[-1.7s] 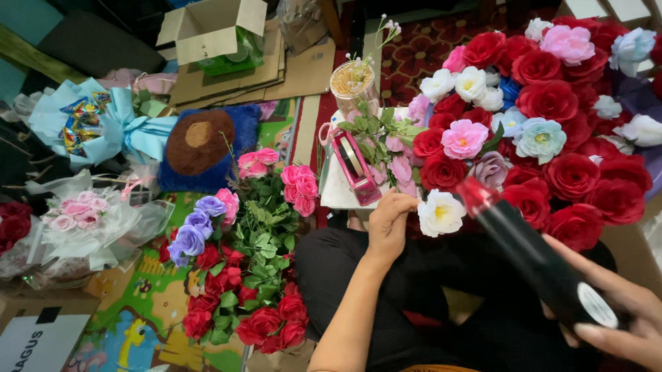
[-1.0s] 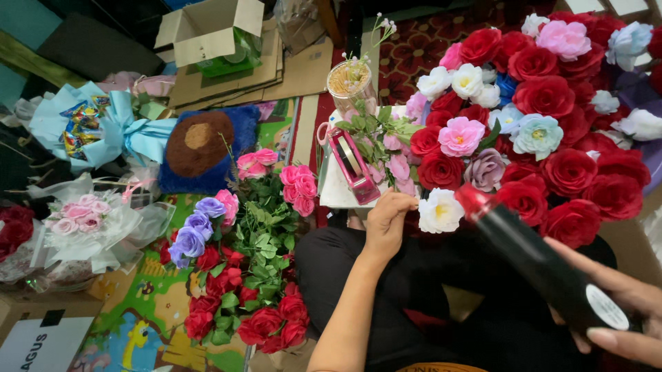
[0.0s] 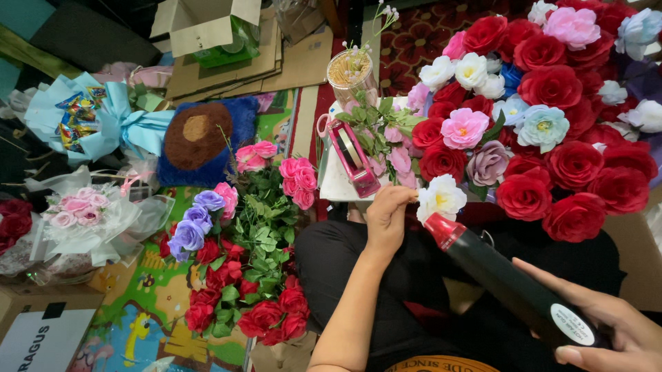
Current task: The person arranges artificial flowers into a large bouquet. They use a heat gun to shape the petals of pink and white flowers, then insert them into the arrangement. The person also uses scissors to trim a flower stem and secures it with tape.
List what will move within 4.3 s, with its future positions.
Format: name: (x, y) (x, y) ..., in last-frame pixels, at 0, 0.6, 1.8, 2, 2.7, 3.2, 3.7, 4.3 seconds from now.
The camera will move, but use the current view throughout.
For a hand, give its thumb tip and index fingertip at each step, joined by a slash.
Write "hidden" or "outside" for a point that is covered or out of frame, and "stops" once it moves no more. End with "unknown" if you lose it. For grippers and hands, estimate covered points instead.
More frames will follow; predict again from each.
black heat gun with red nozzle: (510, 283) (501, 279) (534, 268) (525, 255) (611, 229) outside outside (639, 133)
white flower with yellow center: (441, 199) (443, 201) (443, 216) (444, 217) (447, 209) (477, 219) (469, 217) (454, 214)
left hand: (405, 196)/(416, 194) (403, 197)/(418, 196) (412, 205)/(425, 208) (412, 205)/(425, 208) (420, 206)/(434, 201) (454, 219)/(468, 208) (447, 216)/(457, 211) (433, 214)/(446, 210)
right hand: (552, 344)/(520, 258) (548, 344)/(514, 255) (585, 329)/(547, 240) (574, 316)/(542, 232) (628, 284)/(617, 224) outside unknown

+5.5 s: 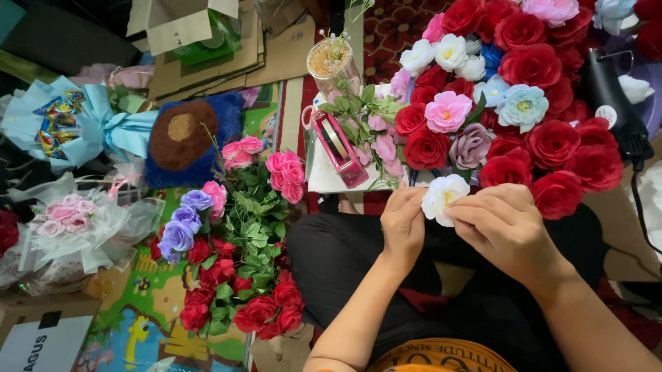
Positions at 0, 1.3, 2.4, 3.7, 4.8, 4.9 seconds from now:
left hand: (418, 198)/(435, 193) (435, 213)/(420, 202) (436, 211)/(427, 182) (443, 209)/(438, 188) (434, 205)/(428, 187) (432, 206)/(426, 187)
right hand: (452, 213)/(454, 214) (452, 207)/(455, 210) (452, 203)/(455, 193) (448, 205)/(451, 180) (450, 202)/(468, 177) (453, 202)/(471, 177)

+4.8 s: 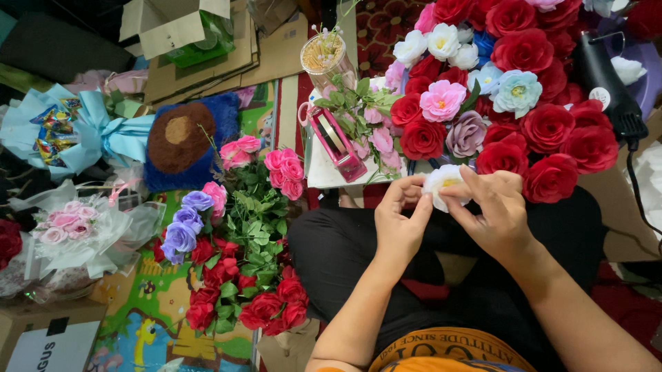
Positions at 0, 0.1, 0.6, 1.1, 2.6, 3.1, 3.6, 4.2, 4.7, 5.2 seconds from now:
white flower with yellow center: (447, 186) (448, 186) (450, 187) (449, 187) (450, 187) (449, 185) (441, 191) (441, 193) (445, 197) (450, 200)
left hand: (430, 195)/(424, 178) (428, 196)/(421, 178) (439, 197)/(429, 200) (439, 198)/(432, 200) (448, 204)/(436, 197) (440, 195)/(436, 197) (426, 195)/(428, 197) (425, 197)/(426, 201) (434, 199)/(437, 192) (434, 198)/(433, 200)
right hand: (446, 191)/(461, 164) (448, 191)/(464, 164) (453, 193)/(472, 165) (451, 194)/(474, 166) (455, 194)/(492, 139) (453, 193)/(474, 144) (444, 193)/(437, 185) (444, 190)/(441, 182) (448, 192)/(447, 190) (455, 197)/(451, 198)

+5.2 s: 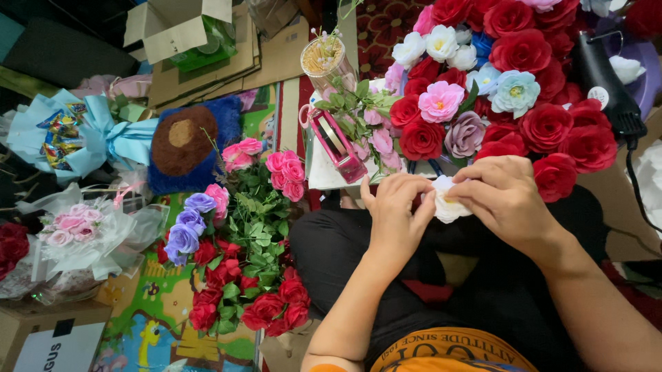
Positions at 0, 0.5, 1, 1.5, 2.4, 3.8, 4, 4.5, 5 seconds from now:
white flower with yellow center: (449, 198) (444, 199) (447, 203) (443, 200) (448, 204) (424, 214) (427, 216) (427, 217) (433, 212)
left hand: (434, 196)/(432, 198) (427, 194)/(427, 195) (435, 196)/(433, 192) (426, 194)/(426, 193) (434, 195)/(422, 176) (420, 208)/(425, 209) (423, 211)/(428, 213) (425, 217)/(429, 210) (426, 218)/(435, 215)
right hand: (454, 195)/(450, 196) (454, 199)/(451, 198) (448, 195)/(442, 183) (454, 193)/(448, 173) (449, 190)/(448, 177) (433, 195)/(424, 180) (427, 194)/(418, 189) (428, 199)/(421, 188) (434, 192)/(423, 185)

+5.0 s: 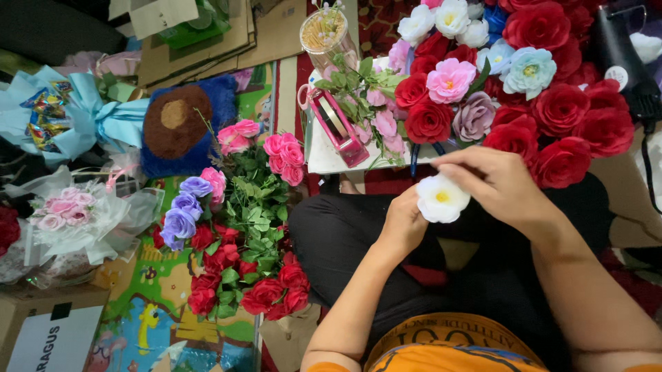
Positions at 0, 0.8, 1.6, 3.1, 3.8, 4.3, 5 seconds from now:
white flower with yellow center: (442, 197) (471, 196) (627, 156) outside outside stops
left hand: (433, 204)/(443, 200) (452, 200)/(462, 200) (559, 178)/(557, 141) (561, 81)/(549, 42) (555, 63)/(550, 23) (443, 130)/(450, 126) (446, 134)/(454, 129)
right hand: (445, 177)/(433, 169) (461, 235)/(477, 159) (609, 184)/(615, 149) outside outside (554, 115)/(558, 73) (514, 91)/(514, 55)

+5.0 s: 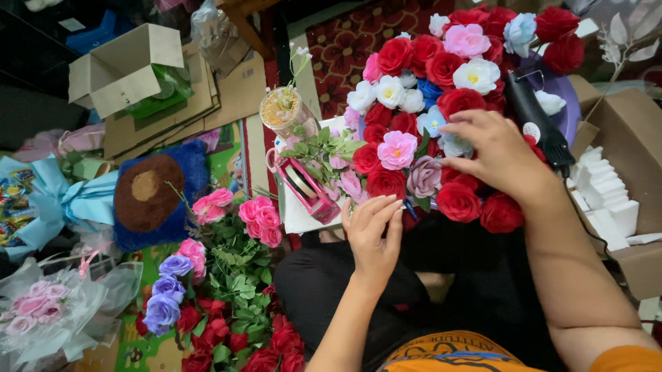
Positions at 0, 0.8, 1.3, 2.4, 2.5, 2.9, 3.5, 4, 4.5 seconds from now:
pink flower head: hidden hidden hidden (341, 181) (343, 181) (360, 182) (353, 169) (364, 153) (355, 186)
green leafy flower stem: hidden hidden hidden (325, 197) (332, 198) (343, 195) (331, 190) (339, 205) (245, 230)
left hand: (398, 211)/(403, 205) (333, 227)/(331, 219) (324, 154)/(324, 161) (349, 202)/(341, 201) (350, 205)/(343, 204) (354, 210)/(349, 213) (349, 210)/(341, 217) (340, 229)/(335, 237) (264, 245)/(259, 241)
right hand: (450, 158)/(444, 127) (414, 187)/(407, 178) (396, 237)/(389, 229) (346, 202)/(347, 199) (348, 201)/(349, 197) (361, 201)/(362, 199) (347, 189)/(348, 188) (353, 176)/(356, 174) (347, 210)/(346, 205)

